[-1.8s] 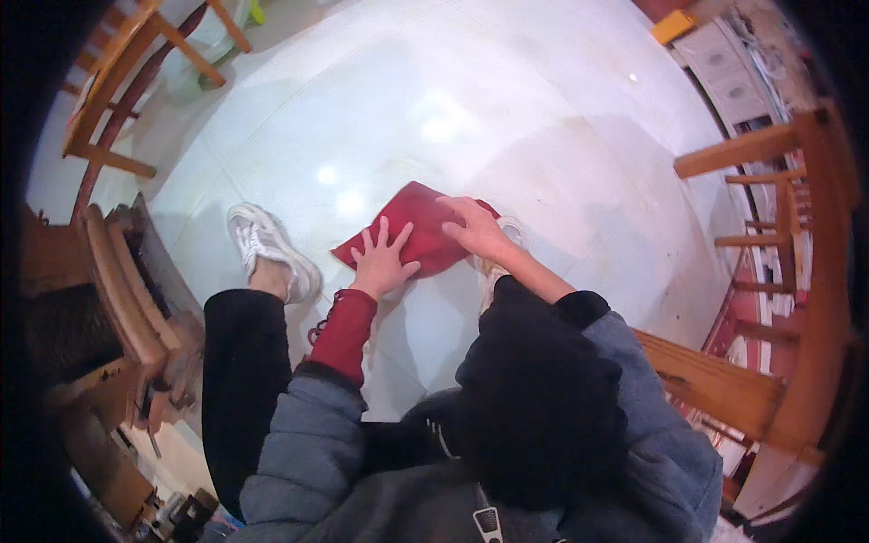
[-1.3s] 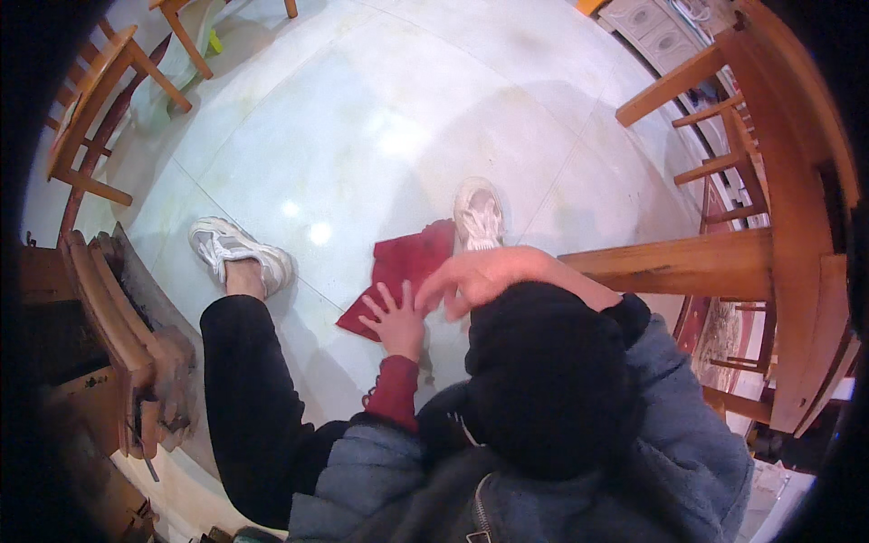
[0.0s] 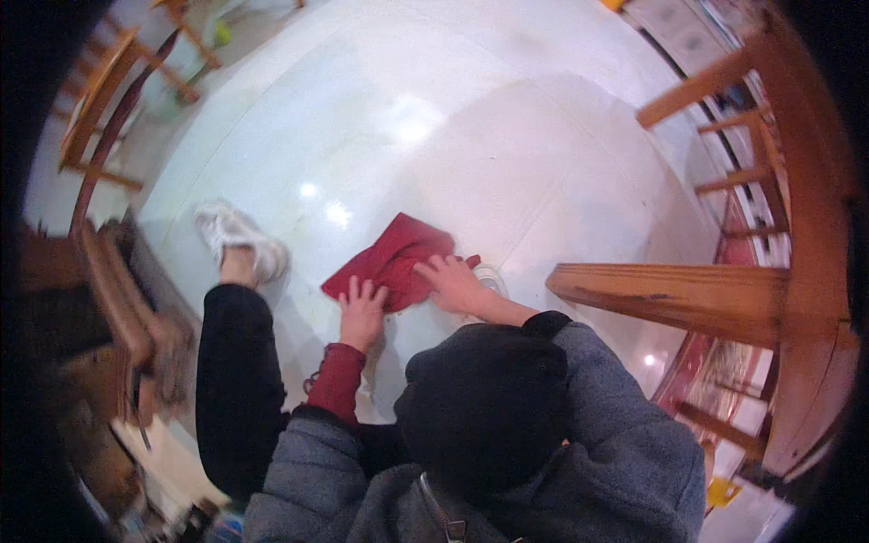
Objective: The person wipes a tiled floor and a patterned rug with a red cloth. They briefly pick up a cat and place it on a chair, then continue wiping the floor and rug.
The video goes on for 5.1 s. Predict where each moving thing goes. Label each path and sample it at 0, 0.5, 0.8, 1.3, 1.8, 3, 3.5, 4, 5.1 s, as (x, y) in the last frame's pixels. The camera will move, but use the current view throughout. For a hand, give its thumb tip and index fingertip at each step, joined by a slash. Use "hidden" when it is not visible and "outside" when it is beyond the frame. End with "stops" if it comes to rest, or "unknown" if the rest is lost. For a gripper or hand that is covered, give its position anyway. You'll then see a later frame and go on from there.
red cloth: (394, 263) (433, 194) (405, 218) (343, 288) (443, 242) (387, 200) (292, 305) (357, 313) (361, 296)
left hand: (380, 308)/(382, 290) (423, 290)/(413, 260) (352, 241)/(354, 201) (355, 345)/(339, 314) (424, 296)/(431, 275) (340, 241)/(346, 216) (260, 348)/(255, 322) (352, 357)/(333, 335) (331, 361)/(333, 343)
right hand: (435, 297)/(418, 270) (453, 238)/(454, 207) (428, 255)/(424, 213) (373, 330)/(349, 307) (454, 285)/(451, 249) (380, 234)/(362, 207) (305, 310)/(284, 309) (357, 330)/(329, 321) (381, 313)/(354, 314)

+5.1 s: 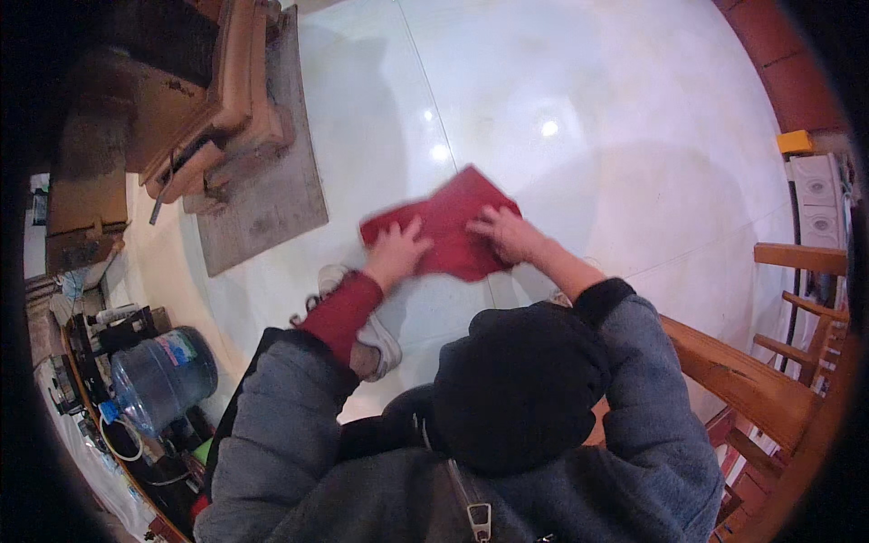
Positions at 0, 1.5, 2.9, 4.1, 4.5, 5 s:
red cloth: (445, 228) (428, 210) stops
tiger-print cushion with orange back: (597, 424) (597, 424) (705, 502) outside hidden outside
left hand: (413, 261)/(426, 247) (534, 327)/(545, 310) (397, 297)/(419, 270) outside/(721, 534) unknown
right hand: (493, 250)/(468, 234) (561, 458)/(585, 449) unknown

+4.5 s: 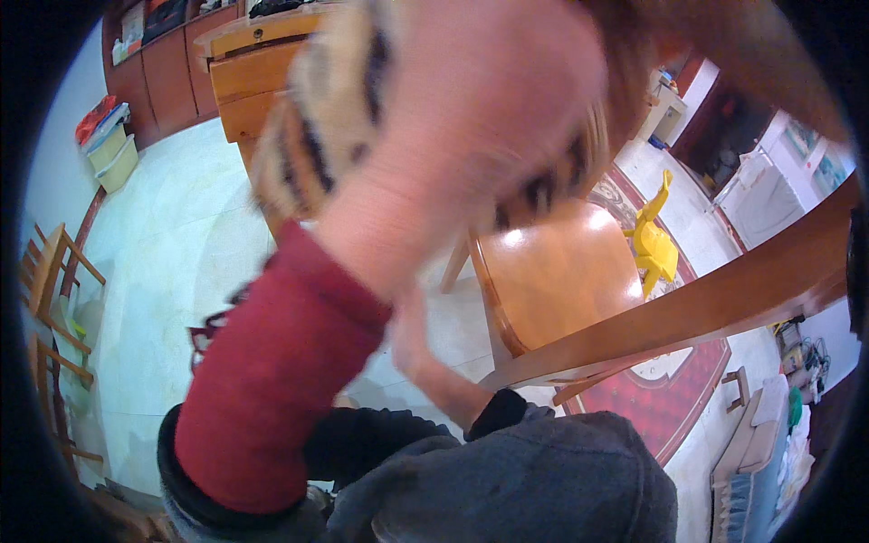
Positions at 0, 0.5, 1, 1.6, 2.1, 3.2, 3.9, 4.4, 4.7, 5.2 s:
tiger-print cushion with orange back: (421, 122) (515, 247) (515, 247) (515, 247) (541, 225) (588, 213) (471, 137) stops
wooden slat-back dining chair: (591, 305) (591, 305) (591, 305) (591, 305) (591, 305) (591, 305) (616, 294) (581, 244) (564, 210) (542, 185)
left hand: (533, 75)/(538, 59) (527, 315)/(535, 282) (381, 345)/(374, 311) (438, 304)/(435, 288) (345, 290)/(340, 291) (295, 290)/(299, 291) (526, 303)/(530, 265) (432, 315)/(435, 278) (376, 285)/(372, 254) (365, 285)/(361, 262)
right hand: (393, 288)/(398, 277) (360, 336)/(364, 313) (434, 300)/(429, 284) (519, 361)/(518, 366) (510, 204)/(532, 178) (539, 207)/(575, 199) (630, 336)/(608, 325) (582, 274)/(562, 249) (574, 245)/(548, 223) (577, 209)/(553, 195)

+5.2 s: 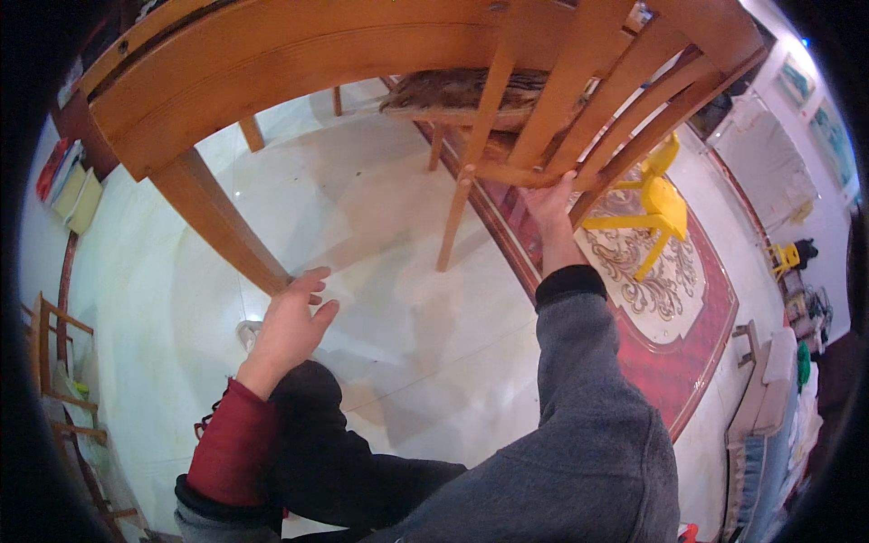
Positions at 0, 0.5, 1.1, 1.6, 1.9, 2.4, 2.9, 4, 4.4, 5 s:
red cloth: (296, 524) (296, 524) (254, 451) (235, 416) (235, 416) (235, 416) (235, 416) (193, 444) (243, 308) (230, 406)
left hand: (331, 306)/(323, 275) (179, 419)/(165, 401) (288, 461)/(259, 446) (298, 481)/(270, 467) (348, 433)/(342, 395) (316, 504)/(322, 475) (261, 452)/(251, 434) (201, 429)/(189, 436) (260, 322)/(254, 305) (229, 427)/(221, 410)
right hand: (579, 168)/(548, 152) (402, 245)/(397, 247) (275, 368)/(271, 363) (354, 444)/(336, 439) (334, 406)/(319, 399) (355, 465)/(336, 464) (310, 420)/(305, 415) (313, 371)/(316, 368) (317, 353)/(324, 351) (325, 350)/(326, 350)

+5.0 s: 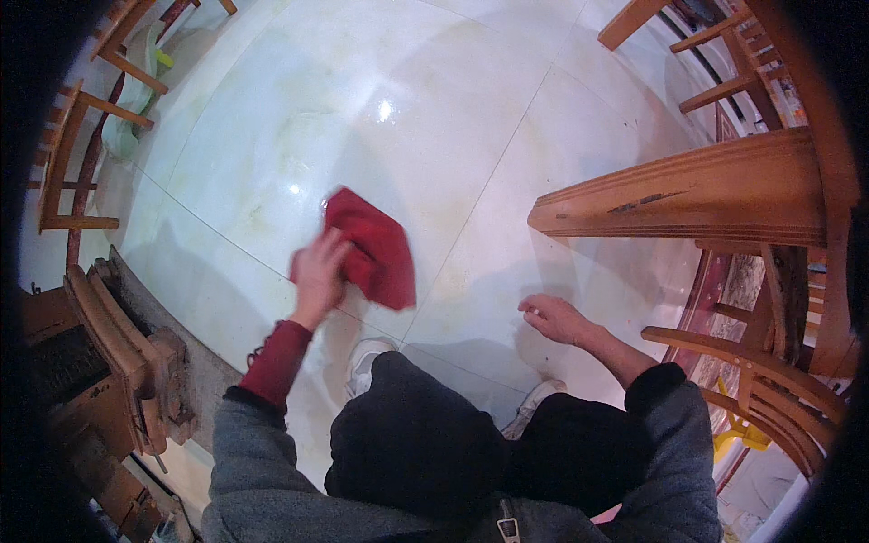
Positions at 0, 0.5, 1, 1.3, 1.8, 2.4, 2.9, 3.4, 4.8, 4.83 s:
red cloth: (364, 250) (482, 309) (286, 333) (295, 364) (505, 314) (568, 322) (625, 330) (566, 253) (602, 268) (597, 265)
left hand: (342, 269)/(350, 246) (467, 329)/(482, 321) (311, 364)/(294, 343) (344, 366)/(322, 352) (494, 324)/(498, 312) (457, 311)/(453, 290) (516, 290)/(519, 272) (515, 293)/(515, 279) (555, 259)/(557, 244) (553, 257)/(554, 245)
right hand: (528, 318)/(523, 312) (530, 327)/(526, 321) (526, 309)/(521, 302) (521, 310)/(518, 304) (531, 329)/(525, 314) (556, 337)/(559, 320) (646, 329)/(640, 321) (538, 261)/(543, 233) (589, 281)/(597, 261) (586, 276)/(594, 255)

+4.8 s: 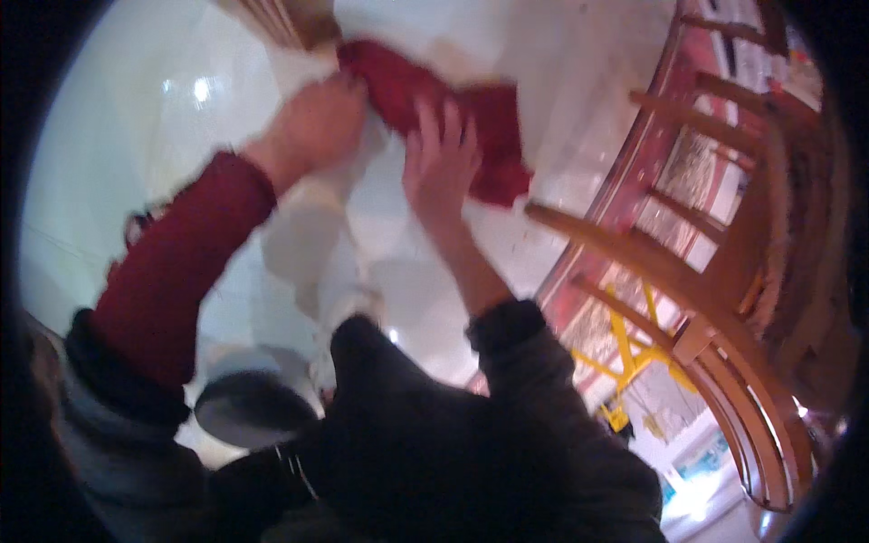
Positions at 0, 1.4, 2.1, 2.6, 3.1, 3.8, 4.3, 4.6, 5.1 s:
red cloth: (437, 119) (548, 126) outside (615, 74) (496, 102) outside (499, 120) (639, 67) hidden
left hand: (342, 114)/(349, 93) (406, 66)/outside (419, 56)/outside (414, 57)/outside (408, 58)/outside (420, 50)/outside (405, 25)/outside (406, 30)/outside (416, 28)/outside
right hand: (418, 137)/(431, 104) (513, 116)/(538, 106) outside (604, 61)/(618, 70) (489, 108)/(502, 98) outside (509, 145)/(520, 124) (607, 17)/(627, 10) (569, 92)/(595, 81)

